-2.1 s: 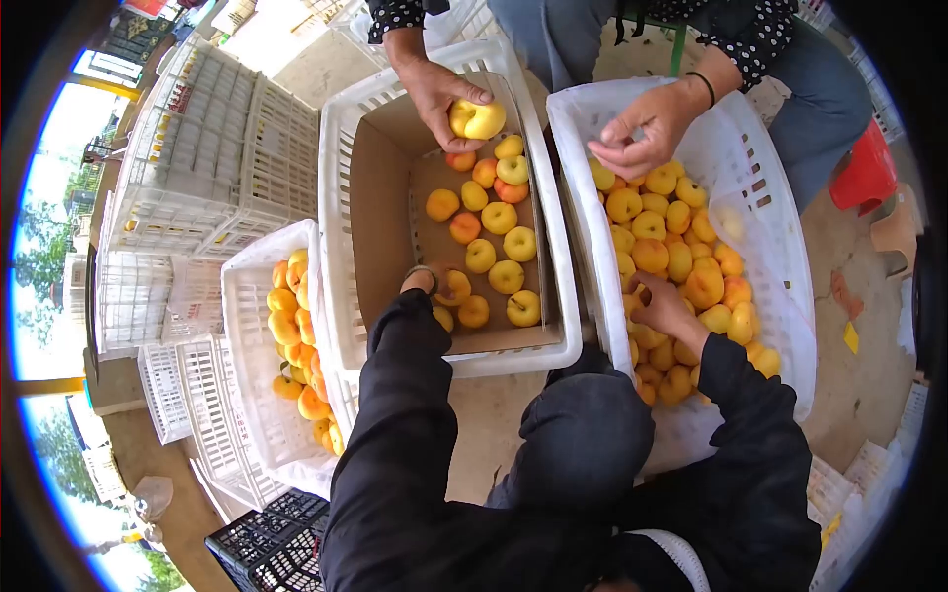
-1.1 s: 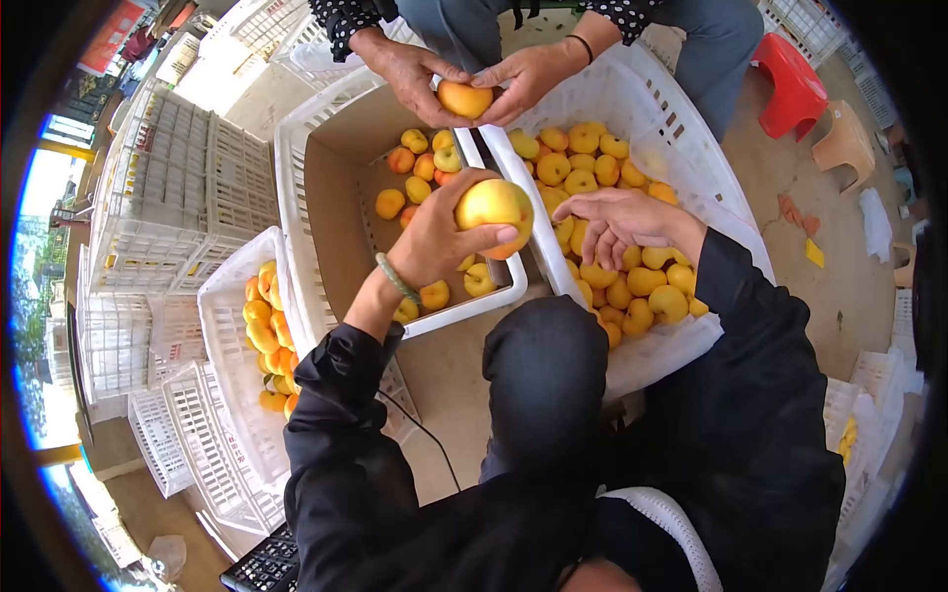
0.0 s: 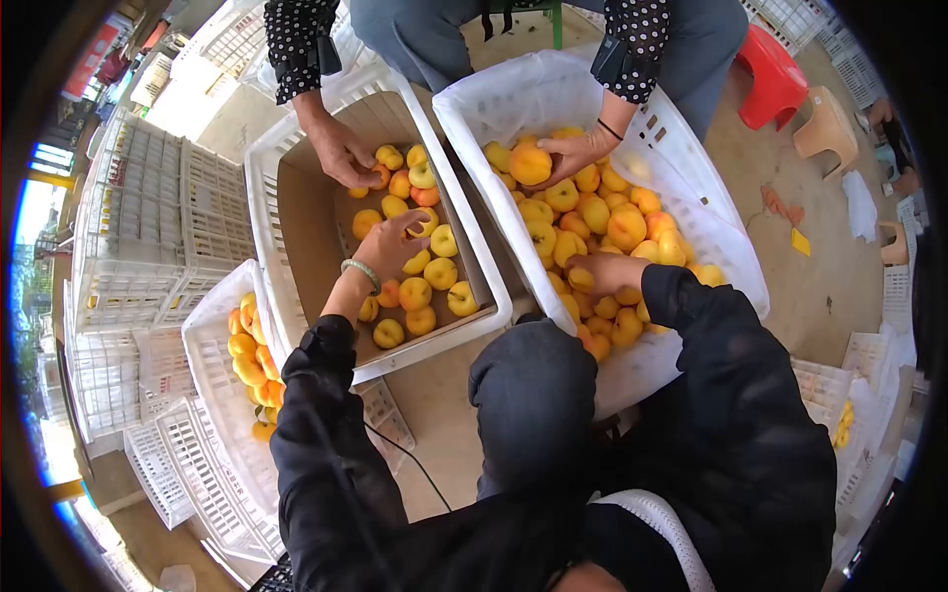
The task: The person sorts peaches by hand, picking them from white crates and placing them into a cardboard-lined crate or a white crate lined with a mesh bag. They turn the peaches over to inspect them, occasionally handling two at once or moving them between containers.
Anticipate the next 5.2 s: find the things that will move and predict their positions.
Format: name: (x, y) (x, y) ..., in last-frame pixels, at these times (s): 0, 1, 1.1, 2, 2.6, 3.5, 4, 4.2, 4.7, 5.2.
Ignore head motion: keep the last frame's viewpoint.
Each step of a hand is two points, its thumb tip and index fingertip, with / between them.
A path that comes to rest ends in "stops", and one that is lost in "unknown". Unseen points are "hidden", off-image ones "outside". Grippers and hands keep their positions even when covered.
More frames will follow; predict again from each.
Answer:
yellow flat peach: (581, 277) (343, 287) (351, 283) (343, 259) hidden hidden hidden hidden hidden hidden
yellow-orange flat peach: hidden hidden (593, 241) (538, 215) (370, 272) (374, 262) (374, 262) (374, 262) hidden hidden
yellow flat peach: hidden hidden hidden hidden (548, 232) (490, 217) (393, 273) (387, 293) hidden hidden
yellow flat peach: hidden hidden hidden hidden hidden hidden hidden hidden (594, 251) (442, 262)
left hand: (424, 244)/(424, 220) (351, 287)/(349, 262) (354, 289)/(355, 265) (493, 230)/(509, 194) (367, 281)/(372, 263) (519, 252)/(489, 175) (398, 299)/(395, 258) (383, 305)/(389, 274) (397, 279)/(396, 257) (452, 287)/(455, 235)
right hand: (591, 296)/(575, 266) (583, 253)/(579, 232) (593, 261)/(587, 236) (573, 254)/(521, 174) (541, 261)/(542, 220) (519, 207)/(495, 238) (606, 262)/(595, 250) (610, 267)/(603, 254) (594, 253)/(600, 249) (604, 232)/(597, 208)

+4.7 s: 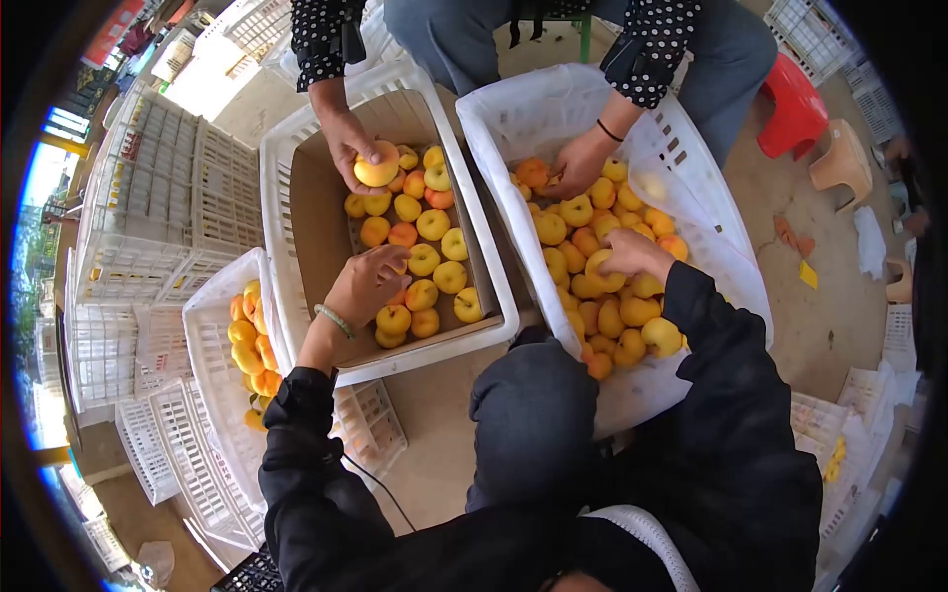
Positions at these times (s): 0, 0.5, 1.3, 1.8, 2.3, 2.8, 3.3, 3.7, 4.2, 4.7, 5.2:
yellow flat peach: (604, 269) (453, 271) hidden hidden hidden hidden hidden hidden hidden hidden hidden
yellow-orange flat peach: hidden (619, 230) (606, 209) (398, 296) (435, 314) hidden hidden hidden hidden hidden hidden
large yellow flat peach: hidden hidden (721, 308) (664, 274) (648, 254) (413, 433) (291, 474) (289, 468) hidden hidden hidden
white mesh liner bag: (234, 370) (234, 370) (234, 370) (234, 370) (234, 370) (234, 370) (234, 370) (234, 370) (257, 436) (265, 429) (262, 443)
left hand: (405, 282)/(406, 259) (461, 297)/(468, 244) (472, 260)/(472, 239) (413, 303)/(413, 273) (427, 280)/(429, 263) (468, 451)/(429, 373) (291, 464)/(280, 452) (314, 464)/(310, 458) (336, 461)/(337, 458) (332, 458)/(321, 442) (301, 480)/(307, 479)
right hand: (604, 272)/(610, 268) (618, 253)/(612, 227) (621, 214)/(606, 189) (676, 301)/(658, 255) (633, 253)/(637, 242) (568, 421)/(559, 363) (633, 452)/(626, 418) (646, 462)/(642, 429) (618, 448)/(609, 414) (605, 449)/(592, 414) (615, 449)/(604, 414)

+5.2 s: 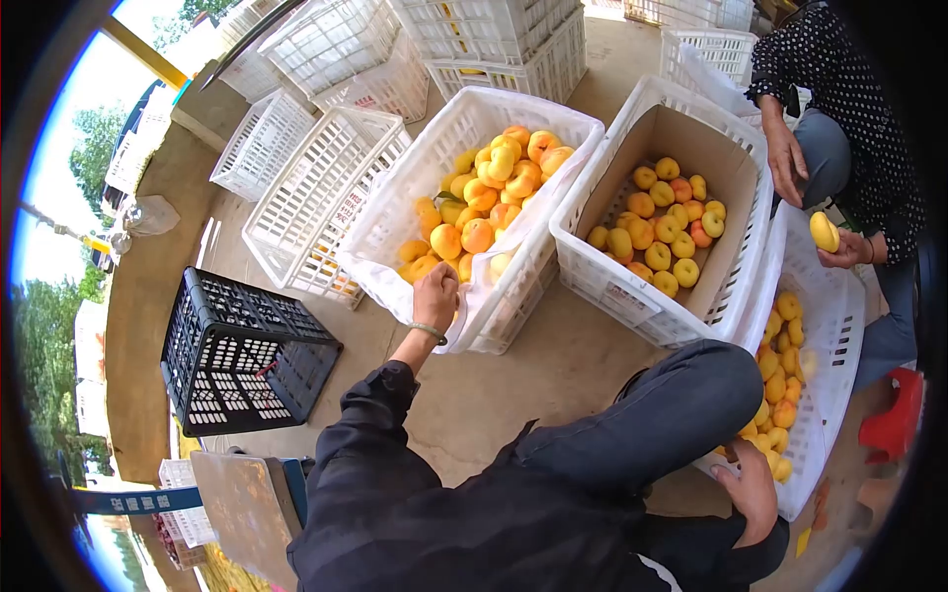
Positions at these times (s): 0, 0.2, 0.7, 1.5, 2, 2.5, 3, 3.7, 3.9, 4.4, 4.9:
white mesh liner bag: (471, 219) (471, 219) (471, 213) (472, 210) (471, 211) (483, 197) stops
left hand: (450, 279)/(454, 284) (453, 247)/(450, 241) (463, 241)/(457, 238) (530, 267)/(517, 272) (474, 331)/(467, 294) (491, 236)/(496, 216) (550, 187)/(561, 162) (516, 211)/(508, 188) (542, 193)/(536, 174) (435, 257)/(441, 234) (499, 234)/(510, 206)

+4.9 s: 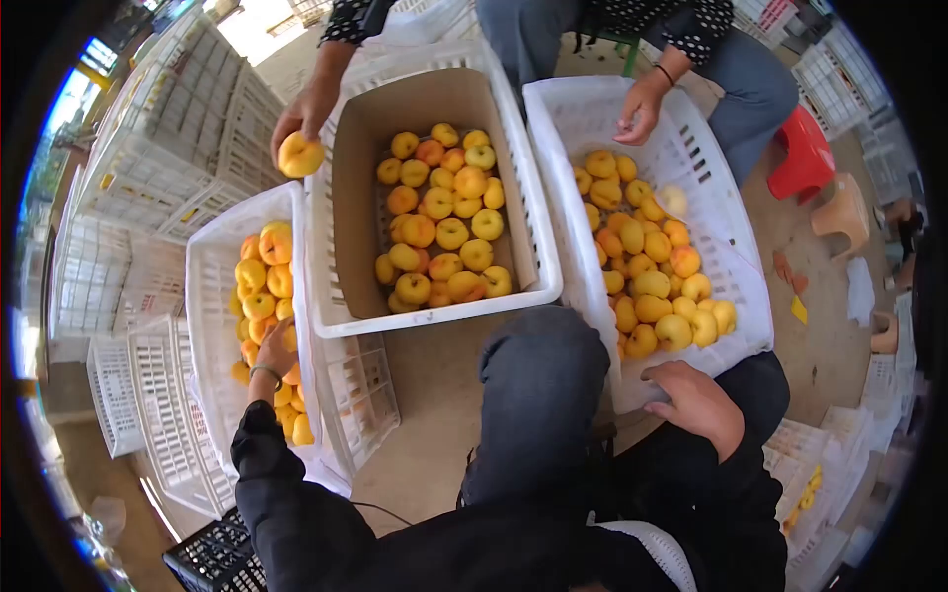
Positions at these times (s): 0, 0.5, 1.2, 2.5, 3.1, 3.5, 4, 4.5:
red-blushed yellow peach: hidden hidden (646, 279) (507, 267) (500, 262) (534, 250) (521, 254) (495, 235)
yellow-orange flat peach: hidden hidden hidden (648, 301) (654, 244) (588, 228) (518, 213) (476, 202)
left hand: (303, 350)/(291, 317) (297, 421)/(292, 401) (360, 393)/(346, 371) (492, 220)/(516, 232) (491, 217)/(510, 229) (509, 195)/(553, 206) (498, 188)/(528, 200) (450, 187)/(489, 189)
right hand: (653, 409)/(652, 378) (698, 290)/(699, 275) (647, 289)/(651, 274) (651, 310)/(649, 289) (669, 236)/(645, 224) (614, 214)/(581, 205) (633, 194)/(610, 195) (646, 291)/(640, 257)

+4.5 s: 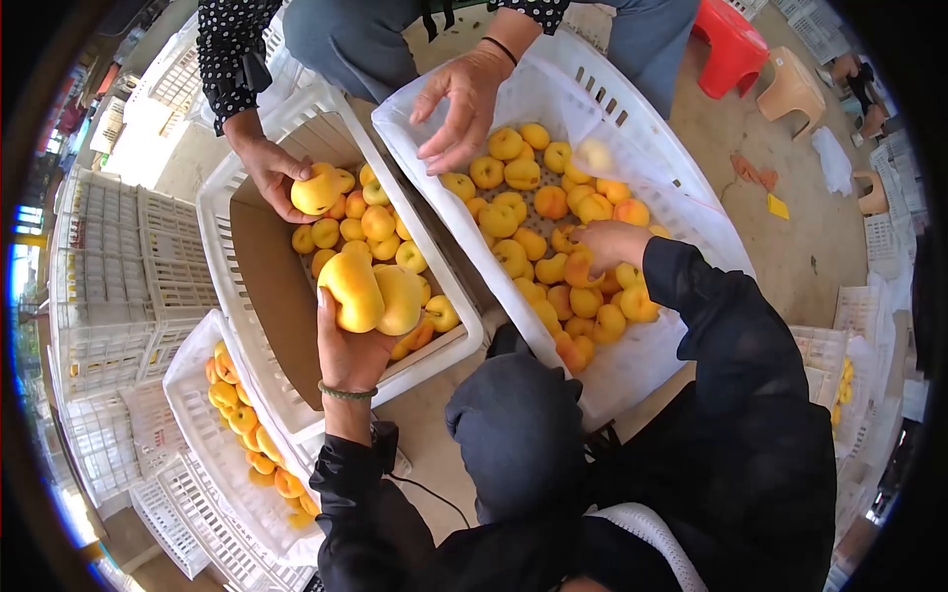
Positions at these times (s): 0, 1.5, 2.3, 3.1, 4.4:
red-blushed yellow peach: (396, 299) (417, 292) stops
yellow-orange flat peach: (351, 289) (360, 270) hidden (392, 311) hidden
yellow-orange flat peach: (584, 268) (558, 216) (436, 360) (346, 323) (372, 389)
large yellow flat peach: hidden hidden hidden (679, 271) (405, 411)
left hand: (316, 292)/(362, 264) (357, 256)/(365, 246) (407, 370)/(450, 308) (322, 335)/(357, 294) (363, 402)/(402, 356)
right hand: (592, 274)/(576, 236) (584, 228)/(532, 185) (517, 348)/(407, 308) (698, 265)/(674, 257) (413, 427)/(377, 466)

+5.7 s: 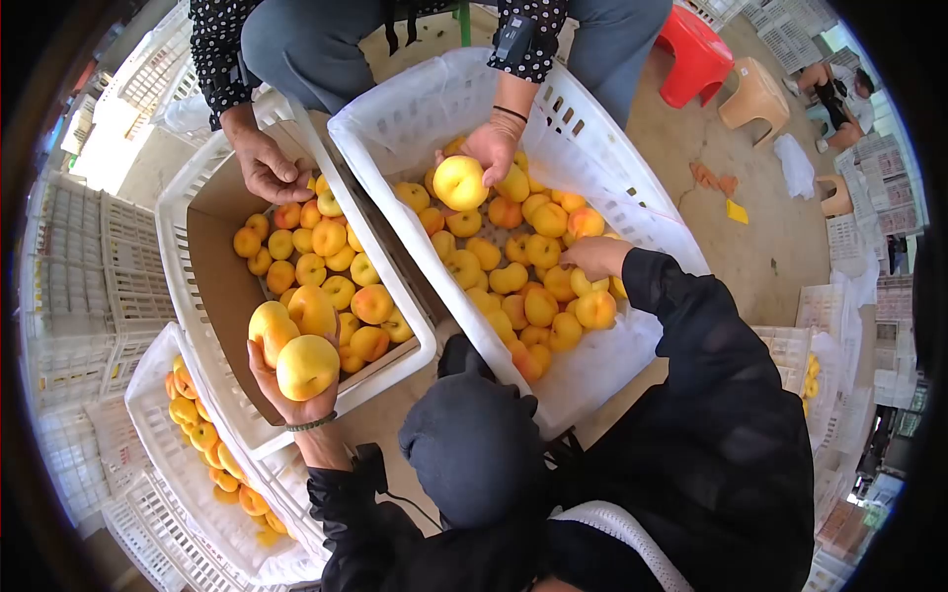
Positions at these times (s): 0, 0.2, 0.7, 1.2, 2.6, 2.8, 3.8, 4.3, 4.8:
yellow-orange flat peach: (274, 332) (284, 328) (281, 321) (284, 270) hidden hidden hidden hidden hidden
large yellow flat peach: (307, 367) (317, 363) (317, 360) (319, 296) hidden hidden hidden hidden hidden
yellow-orange flat peach: hidden hidden hidden hidden hidden hidden (502, 226) (490, 228) (479, 223)
left hand: (249, 342)/(278, 315) (258, 338)/(285, 314) (255, 333)/(287, 307) (256, 278)/(287, 250) (317, 316)/(309, 291) (310, 313)/(303, 290) (380, 373)/(375, 343) (414, 364)/(392, 352) (412, 360)/(384, 351)
right hand: (586, 274)/(568, 265) (595, 269)/(575, 260) (542, 252)/(535, 241) (528, 254)/(520, 255) (515, 227)/(497, 206) (514, 224)/(493, 214) (505, 222)/(493, 224) (501, 234)/(474, 213) (493, 206)/(462, 204)

